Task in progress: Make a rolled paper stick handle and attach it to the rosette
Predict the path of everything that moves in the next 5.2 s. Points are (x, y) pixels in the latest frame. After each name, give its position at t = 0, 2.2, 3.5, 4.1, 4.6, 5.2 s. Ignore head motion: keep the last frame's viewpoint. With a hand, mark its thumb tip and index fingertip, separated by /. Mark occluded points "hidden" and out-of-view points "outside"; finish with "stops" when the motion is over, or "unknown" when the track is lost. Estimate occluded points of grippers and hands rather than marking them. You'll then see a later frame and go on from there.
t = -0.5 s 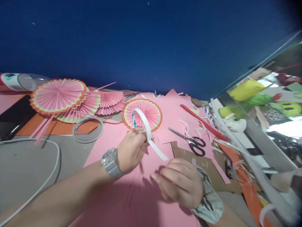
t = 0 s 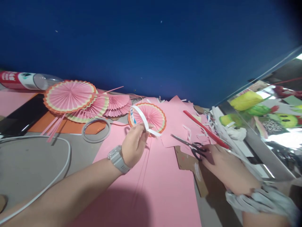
white double-sided tape roll: (139, 120) (160, 139) stops
black-handled scissors: (191, 146) (206, 182) (182, 155) (180, 156) stops
left hand: (147, 132)/(153, 127) (167, 155)/(167, 156) (163, 156)/(166, 162) (165, 153)/(163, 162) stops
right hand: (205, 153)/(204, 151) (180, 172)/(177, 163) (183, 161)/(183, 149) (182, 163)/(185, 161) (184, 164)/(186, 163) (184, 165)/(182, 163)

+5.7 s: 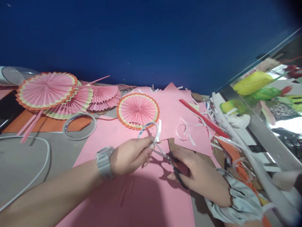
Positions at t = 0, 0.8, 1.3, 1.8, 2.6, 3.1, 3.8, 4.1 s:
white double-sided tape roll: (149, 134) (151, 134) (152, 133) (153, 137) (153, 136) (149, 135) (144, 131) (141, 129)
black-handled scissors: (170, 160) (173, 160) (175, 165) (189, 152) (186, 148) (184, 149) (179, 165) (178, 171)
left hand: (152, 149)/(157, 151) (152, 152)/(159, 148) (153, 149)/(155, 149) (156, 153)/(156, 157) (158, 155)/(157, 159) (157, 152)/(155, 155) (151, 146)/(149, 150) (149, 143)/(145, 148)
right hand: (168, 170)/(170, 162) (172, 167)/(172, 160) (173, 177)/(174, 167) (179, 161)/(181, 153) (190, 153)/(188, 150) (189, 154)/(187, 153) (180, 163)/(180, 162) (181, 165)/(180, 165)

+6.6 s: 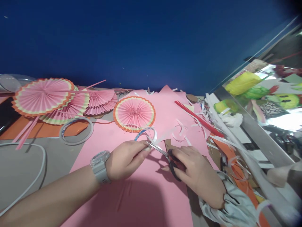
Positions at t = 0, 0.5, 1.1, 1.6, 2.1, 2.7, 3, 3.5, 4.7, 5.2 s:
white double-sided tape roll: (146, 138) (146, 137) (147, 137) (147, 137) (148, 137) (149, 142) (150, 143) (150, 143) (150, 141) (149, 140)
black-handled scissors: (167, 155) (167, 156) (170, 161) (169, 162) (170, 166) (170, 171) (171, 173) (171, 173) (170, 172) (168, 170)
left hand: (150, 149)/(150, 156) (150, 149)/(149, 157) (151, 151)/(146, 161) (150, 151)/(151, 157) (151, 153)/(152, 158) (151, 157)/(151, 165) (151, 158)/(154, 163) (152, 156)/(155, 160) (151, 155)/(153, 158) (151, 153)/(154, 157)
right hand: (171, 162)/(170, 159) (169, 164)/(171, 162) (171, 168)/(175, 171) (171, 168)/(177, 174) (171, 176)/(174, 179) (169, 191)/(173, 192) (184, 197)/(175, 199) (185, 202)/(173, 200) (167, 197)/(166, 188) (163, 187)/(167, 175)

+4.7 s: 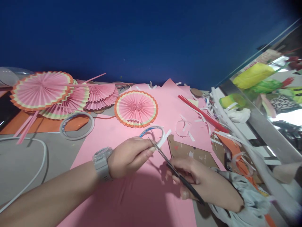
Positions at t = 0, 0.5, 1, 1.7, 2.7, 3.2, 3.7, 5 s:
white double-sided tape roll: (152, 137) (152, 136) (152, 135) (148, 130) (144, 124) (140, 125) (145, 129) (139, 111)
black-handled scissors: (172, 168) (170, 166) (169, 160) (199, 151) (192, 130) (188, 134) stops
left hand: (154, 150)/(155, 154) (154, 149)/(157, 153) (152, 153)/(158, 153) (152, 145)/(157, 146) (144, 134)/(151, 133) (145, 138)/(149, 141) (150, 146)/(154, 146) (137, 120)/(133, 135)
right hand: (170, 193)/(169, 183) (165, 183)/(170, 171) (176, 159)/(178, 153) (189, 151)/(194, 145) (196, 139)/(197, 129) (195, 141)/(194, 137) (185, 128)/(181, 124) (168, 140)/(164, 143)

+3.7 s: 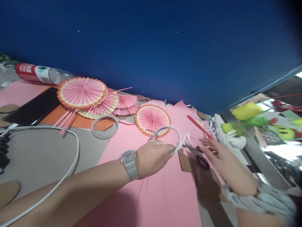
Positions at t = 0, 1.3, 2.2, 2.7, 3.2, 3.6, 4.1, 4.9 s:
white double-sided tape roll: (167, 139) (167, 123) (119, 151) (119, 147) stops
short white tape strip: hidden (181, 163) (166, 156) (165, 160) (163, 164) (184, 161) (175, 161) (166, 151)
pink rolled paper stick: (149, 189) (149, 189) (149, 189) (149, 189) (149, 189) (149, 189) (149, 189) (159, 179)
left hand: (173, 154)/(174, 155) (173, 131)/(166, 142) (135, 162)/(138, 151) (162, 164)/(158, 175) (158, 160)/(159, 176) (153, 155)/(158, 150) (148, 161)/(156, 145) (144, 152)/(144, 152)
right hand: (199, 144)/(194, 141) (189, 151)/(185, 153) (183, 147)/(168, 150) (176, 152)/(165, 146) (171, 158)/(173, 162) (188, 158)/(190, 162) (179, 152)/(178, 158) (173, 140)/(171, 144)

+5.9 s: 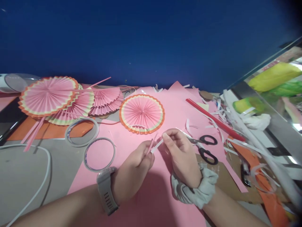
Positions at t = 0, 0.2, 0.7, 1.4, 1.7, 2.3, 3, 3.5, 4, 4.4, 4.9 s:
pink rolled paper stick: (150, 149) (150, 152) (151, 156) (151, 155) (146, 154) (146, 153) (146, 154) (155, 158) (154, 169) (155, 168) (154, 171)
left hand: (153, 154)/(157, 154) (152, 155)/(156, 159) (156, 154)/(162, 150) (159, 149)/(157, 150) (156, 149)/(153, 146) (156, 150)/(153, 157) (156, 150)/(156, 152) (153, 147)/(155, 137) (153, 152)/(151, 134) (154, 152)/(149, 133) (154, 153)/(153, 134)
right hand: (164, 134)/(164, 135) (163, 136)/(163, 137) (162, 137)/(162, 137) (167, 135)/(166, 135) (167, 137)/(167, 137) (161, 145)/(155, 138) (160, 143)/(161, 149) (159, 141)/(158, 150) (160, 138)/(159, 148) (161, 140)/(160, 149) (160, 139)/(159, 150)

